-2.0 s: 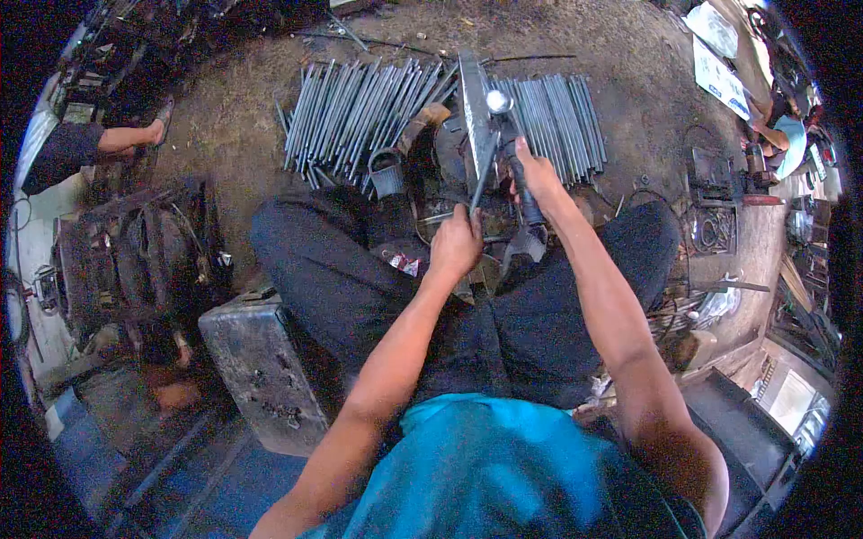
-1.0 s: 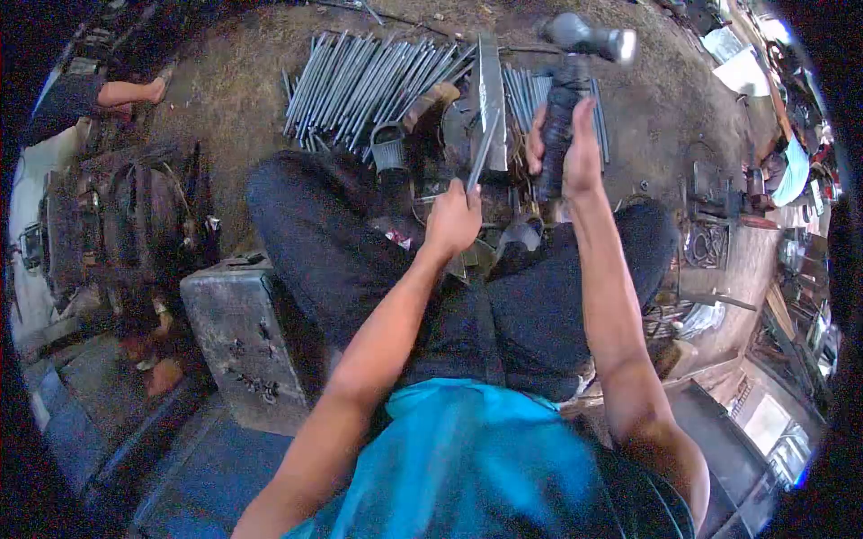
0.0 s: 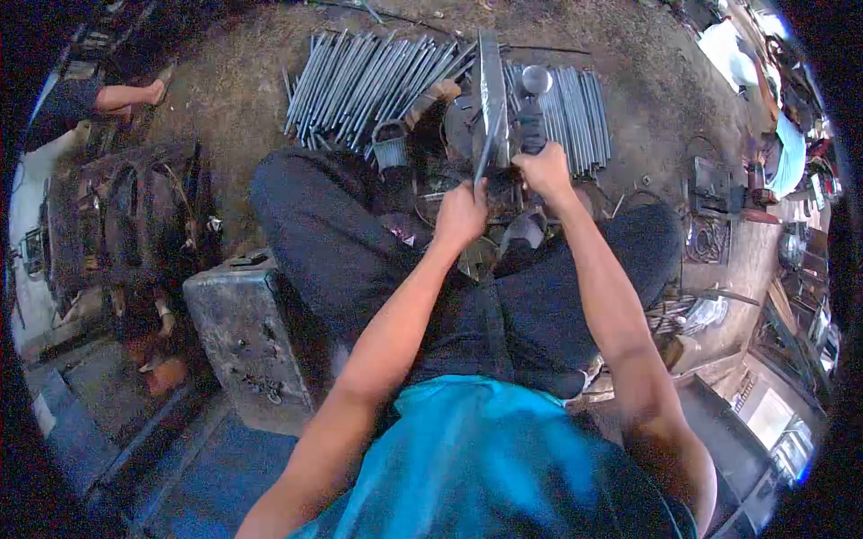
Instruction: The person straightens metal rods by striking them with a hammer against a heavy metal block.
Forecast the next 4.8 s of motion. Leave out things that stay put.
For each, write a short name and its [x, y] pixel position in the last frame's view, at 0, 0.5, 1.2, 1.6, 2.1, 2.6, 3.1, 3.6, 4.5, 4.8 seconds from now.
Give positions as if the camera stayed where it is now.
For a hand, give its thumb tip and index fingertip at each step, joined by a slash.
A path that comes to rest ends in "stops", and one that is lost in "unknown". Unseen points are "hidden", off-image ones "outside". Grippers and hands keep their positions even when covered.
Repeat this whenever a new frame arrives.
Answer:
ball-peen hammer with black wrapped handle: [531, 128] [579, 110] [548, 122] [572, 109] [524, 123] [525, 124] [561, 122] [622, 110] [514, 128] [533, 119]
right hand: [514, 161]/[521, 167] [541, 134]/[545, 135] [527, 152]/[529, 151] [544, 140]/[548, 139] [510, 165]/[513, 164] [524, 153]/[532, 154] [532, 147]/[535, 143] [560, 130]/[565, 119] [516, 155]/[534, 152] [523, 158]/[524, 157]

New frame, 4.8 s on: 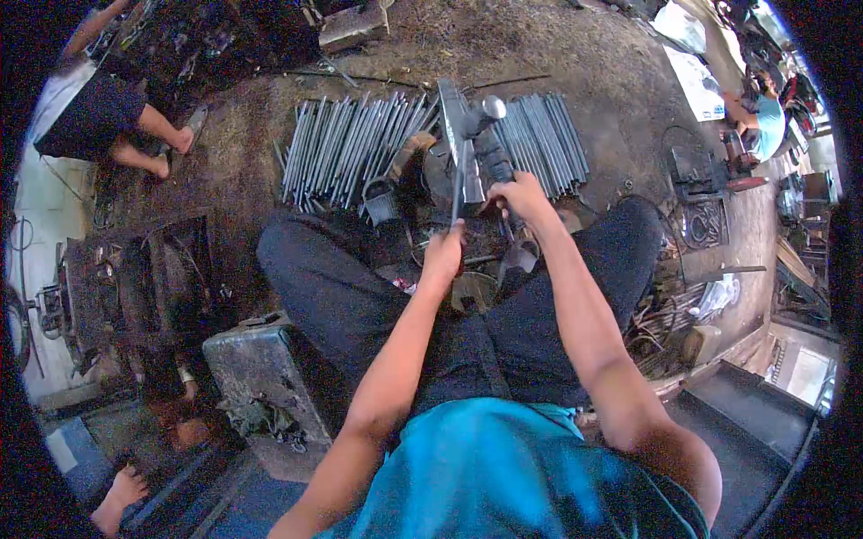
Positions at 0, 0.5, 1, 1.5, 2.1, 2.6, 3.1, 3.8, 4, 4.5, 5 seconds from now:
ball-peen hammer with black wrapped handle: [492, 152] [504, 172] [505, 180] hidden hidden hidden hidden hidden hidden hidden hidden
grey metal rod: [456, 205] [425, 216] [427, 214] [428, 208] [387, 184] [424, 192] [553, 281] [515, 211] [518, 213] [502, 250] [464, 237]
left hand: [459, 222]/[459, 245] [434, 211]/[438, 231] [438, 211]/[439, 230] [437, 205]/[438, 224] [364, 164]/[388, 184] [279, 171]/[345, 200] [443, 255]/[414, 235] [247, 208]/[283, 212] [217, 213]/[265, 215] [157, 267]/[214, 179] [197, 226]/[180, 224]
right hand: [490, 190]/[492, 189] [502, 186]/[508, 193] [514, 156]/[512, 160] [502, 175]/[491, 171] [561, 109]/[531, 90] [729, 167]/[706, 37] [751, 235]/[762, 196] [730, 196]/[724, 136] [735, 201]/[707, 92] [648, 210]/[631, 75] [345, 206]/[323, 107]

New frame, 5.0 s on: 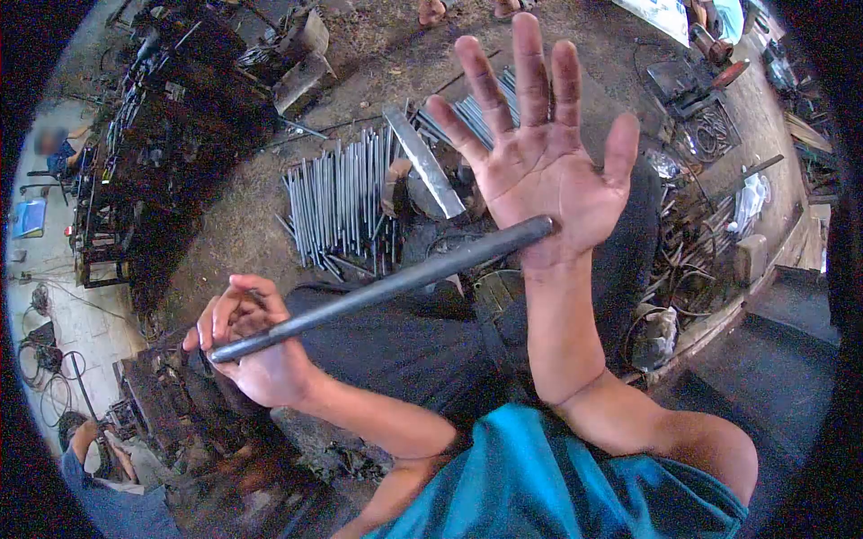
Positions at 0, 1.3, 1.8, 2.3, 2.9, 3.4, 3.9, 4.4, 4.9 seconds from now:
grey metal rod: [391, 287] [418, 255] [415, 241] [412, 223] [396, 182] [386, 177] [415, 178] [411, 179] [408, 179]
left hand: [199, 345]/[186, 350] [229, 304]/[223, 231] [236, 294]/[217, 233] [244, 287]/[238, 228] [238, 289]/[240, 227] [220, 324]/[231, 219] [224, 351]/[241, 215] unknown
right hand: [257, 320]/[217, 259] [638, 109]/[583, 32] [620, 113]/[573, 37] [614, 111]/[561, 44] [604, 121]/[541, 63] [592, 126]/[541, 83] [566, 142]/[525, 112] unknown

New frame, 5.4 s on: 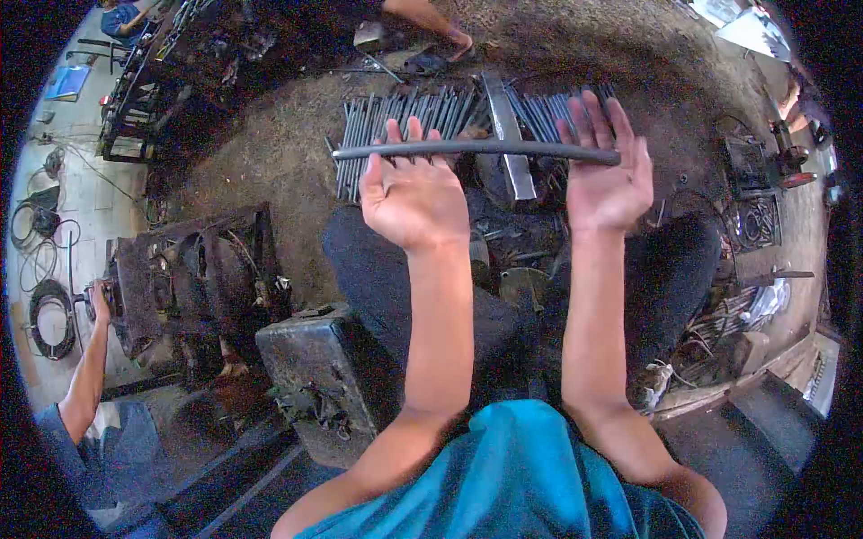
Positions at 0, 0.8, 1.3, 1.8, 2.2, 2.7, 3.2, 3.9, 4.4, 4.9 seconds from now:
grey metal rod: [477, 146] [428, 150] [421, 133] stops
left hand: [369, 158]/[387, 129] [436, 145]/[441, 149] [477, 141]/[491, 142] [579, 182]/[589, 187] [605, 168]/[601, 175] [630, 162]/[625, 165] [643, 156]/[634, 151] [639, 172]/[634, 161] [638, 180]/[632, 168] [646, 178]/[642, 165]
right hand: [645, 139]/[608, 100] [440, 173]/[434, 159] [498, 123]/[480, 129] [591, 156]/[582, 157] [635, 182]/[632, 184] [652, 177]/[653, 176] [664, 144]/[663, 146] [641, 160]/[644, 162] [650, 149]/[650, 152] [659, 116]/[658, 117]

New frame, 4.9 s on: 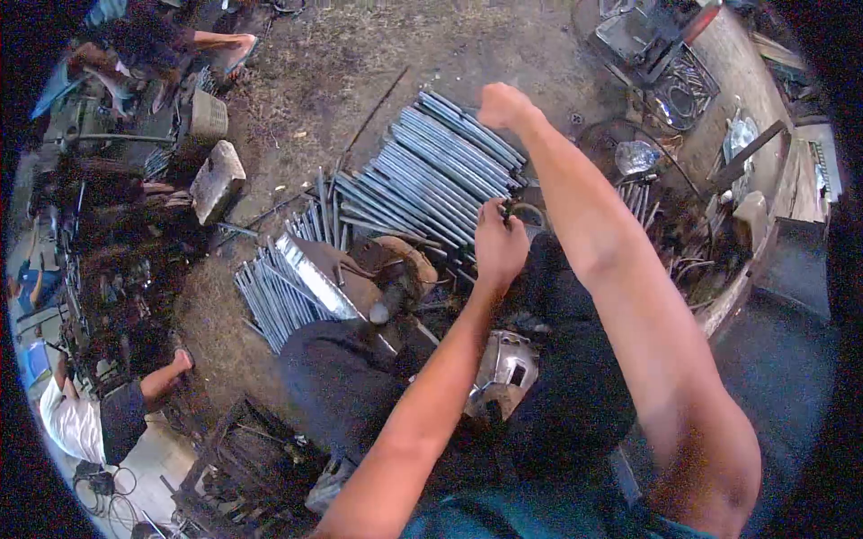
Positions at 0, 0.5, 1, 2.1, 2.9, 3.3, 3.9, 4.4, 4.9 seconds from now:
grey metal rod: hidden hidden [460, 341] [391, 412] [385, 464] [395, 474] [402, 481] [406, 461] [403, 460]
left hand: [512, 220]/[500, 203] [488, 277]/[467, 249] [480, 342]/[452, 306] [343, 357]/[377, 354] [363, 461]/[397, 475] [367, 467]/[399, 485] [392, 464]/[436, 453] [430, 449]/[413, 439] [419, 446]/[412, 442]
right hand: [488, 114]/[489, 110] [508, 196]/[506, 184] [476, 363]/[480, 352] [360, 328]/[382, 303] [301, 437]/[254, 452] [333, 452]/[261, 454] [374, 419]/[280, 427] [383, 396]/[287, 408] [376, 391]/[286, 408]

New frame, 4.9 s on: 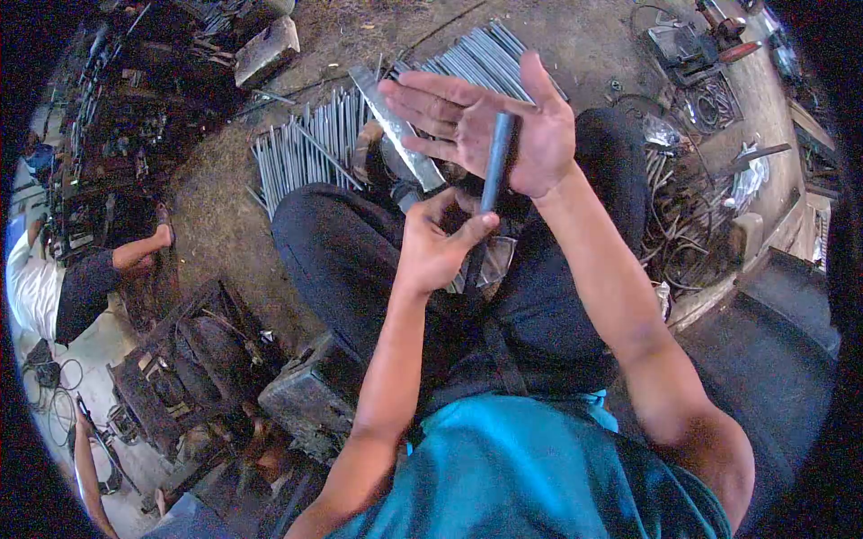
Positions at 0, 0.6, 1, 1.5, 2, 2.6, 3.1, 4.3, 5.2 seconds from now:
grey metal rod: [489, 202] [487, 200] [492, 202] [422, 175] [343, 176] [367, 177] [368, 165] [450, 174] [346, 167]
left hand: [493, 216]/[480, 218] [489, 209]/[486, 217] [484, 209]/[488, 217] [438, 177]/[442, 186] [243, 187]/[263, 185] [279, 188]/[294, 183] [310, 193]/[303, 149] [422, 195]/[441, 194] [338, 87]/[365, 118]

